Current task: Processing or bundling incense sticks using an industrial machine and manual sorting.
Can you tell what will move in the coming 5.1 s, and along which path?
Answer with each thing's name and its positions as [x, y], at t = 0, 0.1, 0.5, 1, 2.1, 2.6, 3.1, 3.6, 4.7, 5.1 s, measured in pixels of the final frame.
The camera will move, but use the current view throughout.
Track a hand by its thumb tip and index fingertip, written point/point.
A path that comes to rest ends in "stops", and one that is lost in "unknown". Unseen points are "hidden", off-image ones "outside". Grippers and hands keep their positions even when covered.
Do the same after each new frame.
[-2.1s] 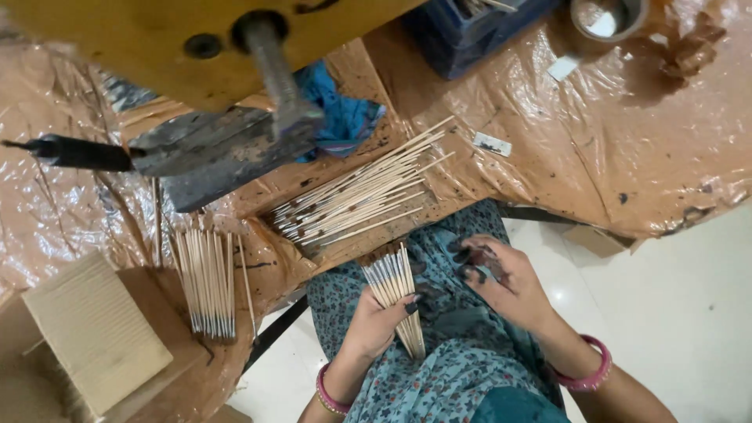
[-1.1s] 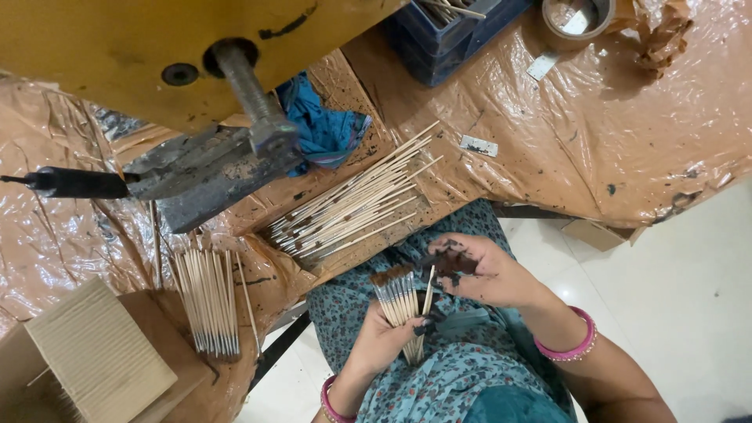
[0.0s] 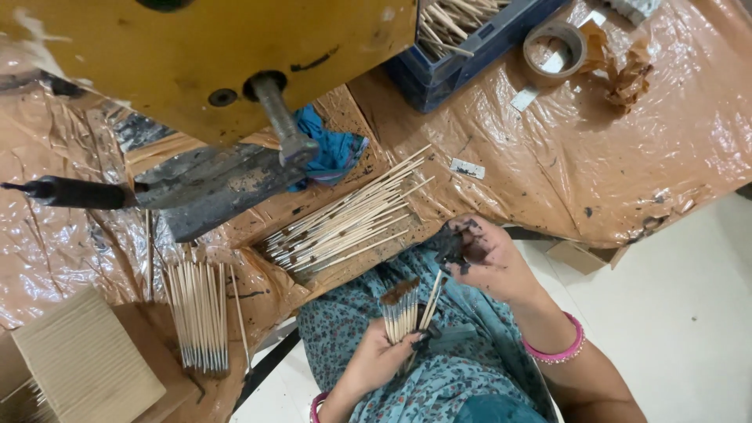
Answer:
bundle of wooden paintbrushes: [402, 321] [404, 319] [374, 279] [468, 239] outside hidden hidden hidden hidden hidden
roll of brown packing tape: [555, 52] [555, 52] [555, 52] [555, 52] [555, 52] [555, 52] [555, 52] [555, 52] [567, 55] [668, 69]
crumpled brown tape scrap: [626, 78] [626, 78] [626, 78] [626, 78] [626, 78] [626, 78] [626, 78] [626, 78] [626, 78] [720, 59]
left hand: [417, 337]/[423, 326] [417, 338]/[424, 327] [379, 276]/[384, 266] [454, 232]/[461, 223] unknown
right hand: [457, 272]/[452, 232] [473, 263]/[467, 222] [432, 324]/[435, 314] [438, 243]/[451, 214] outside [409, 59]/outside [409, 207]/[412, 189] [375, 277]/[359, 266] [553, 106]/[571, 57] [659, 82]/[664, 63]

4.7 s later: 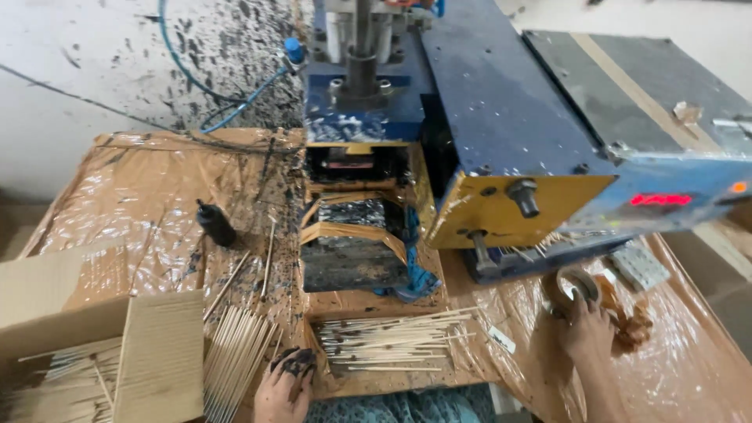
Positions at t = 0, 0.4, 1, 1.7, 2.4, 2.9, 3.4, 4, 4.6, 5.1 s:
roll of brown packing tape: [575, 289] [646, 324] [598, 317] [566, 316] stops
crumpled brown tape scrap: [632, 325] [679, 332] [613, 359] stops
razor blade: [502, 340] [502, 340] [502, 340] [495, 334] [453, 377] [452, 371] [457, 367] [435, 394] [447, 377] [439, 402]
thin wooden paintbrush: hidden hidden hidden [389, 363] [433, 373] [437, 380] [439, 380] stops
left hand: [306, 377]/[306, 356] [333, 380]/[334, 365] [331, 379]/[326, 356] [348, 382]/[341, 376] [405, 409]/[405, 403] [413, 421]/[419, 418] [416, 415]/[418, 418] [424, 422]/outside [421, 422]/[426, 421] [424, 421]/outside
right hand: [561, 320]/[578, 292] [641, 332]/[644, 321] [555, 332]/[573, 306] [512, 355]/[507, 331] [460, 388]/[464, 376] [461, 394]/[464, 378] [463, 390]/[457, 371] [454, 412]/[443, 391] [459, 396]/[450, 378] [447, 413]/[442, 396]

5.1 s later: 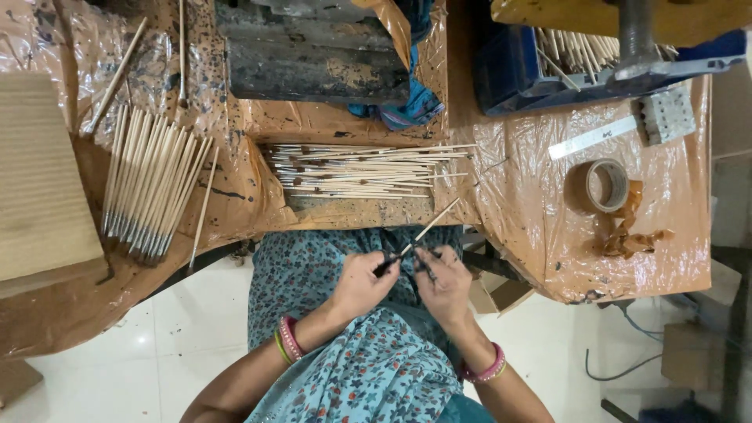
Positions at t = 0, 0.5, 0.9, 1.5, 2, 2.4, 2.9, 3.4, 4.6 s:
razor blade: [414, 247] [424, 229] [424, 232] [440, 209] [398, 250] [422, 225] [424, 226] [411, 243] [416, 248]
left hand: [397, 264]/[389, 270] [399, 272]/[388, 275] [396, 269]/[385, 273] [388, 262]/[394, 262] [386, 255]/[392, 256] [384, 254]/[390, 254] [386, 256]/[390, 257] [388, 256]/[391, 258] [391, 266]/[395, 266]
right hand: [422, 260]/[421, 245] [433, 252]/[431, 233] [428, 252]/[427, 234] [439, 237]/[435, 217] [412, 271]/[411, 252] [430, 246]/[429, 234] [429, 252]/[427, 238] [420, 257]/[421, 244] [428, 264]/[427, 247]

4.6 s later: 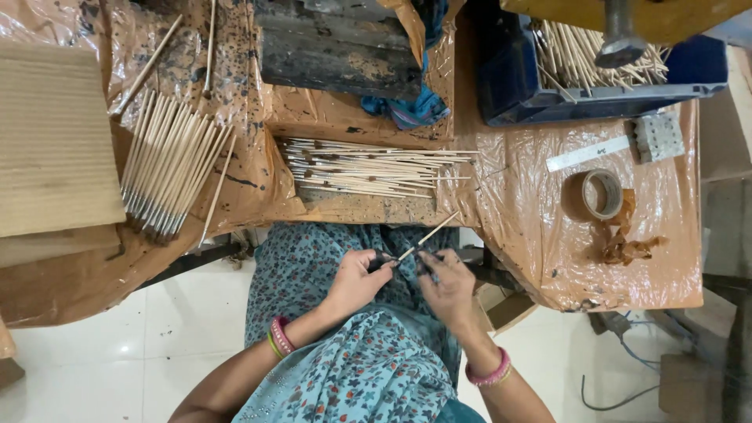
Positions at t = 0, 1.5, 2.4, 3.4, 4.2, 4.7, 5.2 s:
razor blade: [417, 249] [401, 245] [454, 214] [417, 218] [402, 237] [423, 214] [391, 233]
thin wooden paintbrush: [424, 240] [418, 223] hidden [387, 240] [393, 253] [388, 251] [355, 222]
left hand: [392, 267]/[395, 267] [390, 267]/[378, 270] [311, 200]/[299, 194] [381, 258]/[367, 258] [381, 260]/[368, 261] [381, 258]/[371, 259] [373, 253]/[375, 254]
right hand: [428, 265]/[428, 248] [417, 257]/[417, 240] [456, 235]/[462, 224] [418, 244]/[417, 229] [408, 253]/[405, 233] [421, 238]/[417, 221] [409, 247]/[406, 235]

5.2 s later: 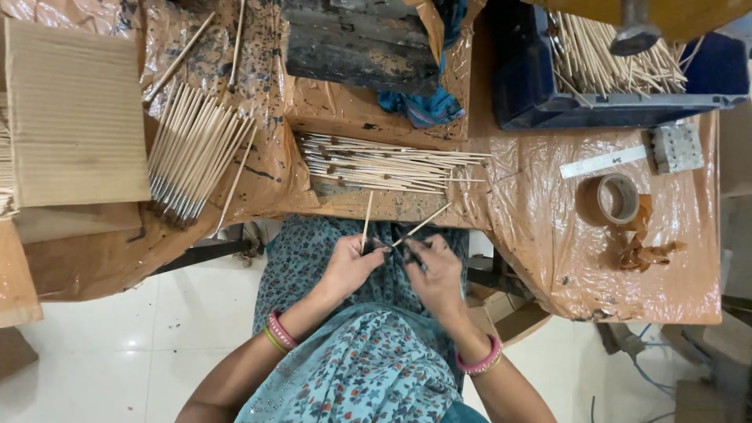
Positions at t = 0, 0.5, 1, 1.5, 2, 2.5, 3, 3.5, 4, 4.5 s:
razor blade: [402, 236] [416, 233] [421, 228] [407, 243] [416, 233] [422, 220] [404, 239] [427, 221] [437, 216] [393, 247]
thin wooden paintbrush: [367, 224] [365, 227] [370, 228] [396, 248] [406, 263] [384, 241] [374, 236] [372, 236] [366, 227] [363, 231]
right hand: [419, 250]/[416, 238] [417, 259]/[418, 241] [424, 254]/[424, 237] [418, 260]/[419, 240] [421, 257]/[420, 234] [420, 249]/[419, 230] [420, 251]/[418, 230] [427, 246]/[427, 226] [427, 246]/[429, 226] [415, 257]/[413, 237]

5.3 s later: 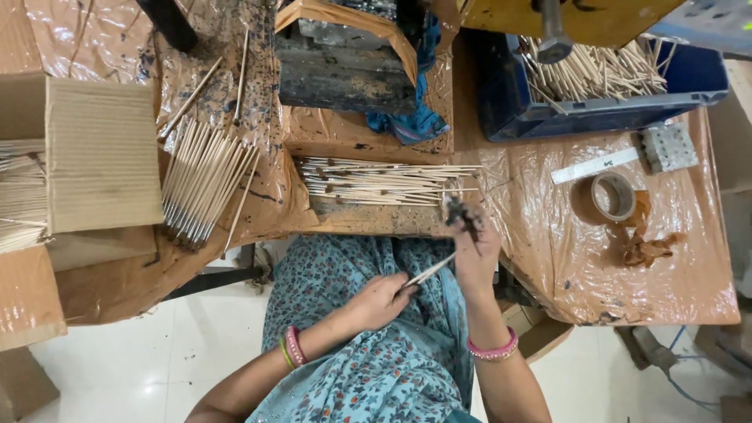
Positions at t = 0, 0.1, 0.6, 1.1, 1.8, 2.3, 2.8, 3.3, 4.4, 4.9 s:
razor blade: [451, 202] [457, 192] hidden hidden [403, 251] [439, 214] [412, 245] [434, 221] [437, 219] [405, 249]
thin wooden paintbrush: [425, 275] [408, 249] [345, 232] [413, 252] [386, 233] [381, 232] [404, 242] [383, 234] [386, 238] [398, 248]
thin wooden paintbrush: [430, 271] [418, 247] [352, 231] [414, 250] [394, 231] [388, 229] [407, 243] [388, 234] [392, 237] [402, 248]
thin wooden paintbrush: hidden hidden [432, 198] [430, 243] [431, 229] stops
left hand: [407, 290]/[402, 288] [395, 276]/[393, 274] [357, 250]/[357, 247] [398, 264]/[389, 260] [391, 261]/[397, 266] [390, 261]/[391, 271] [390, 265]/[393, 261] [388, 265]/[390, 274] [391, 265]/[392, 275] [387, 267]/[389, 267]
right hand: [455, 222]/[455, 214] [469, 211]/[465, 200] [485, 216]/[474, 199] [483, 241]/[468, 223] [424, 259]/[416, 240] [438, 245]/[434, 228] [431, 257]/[425, 238] [438, 250]/[430, 231] [440, 243]/[436, 225] [417, 266]/[410, 246]

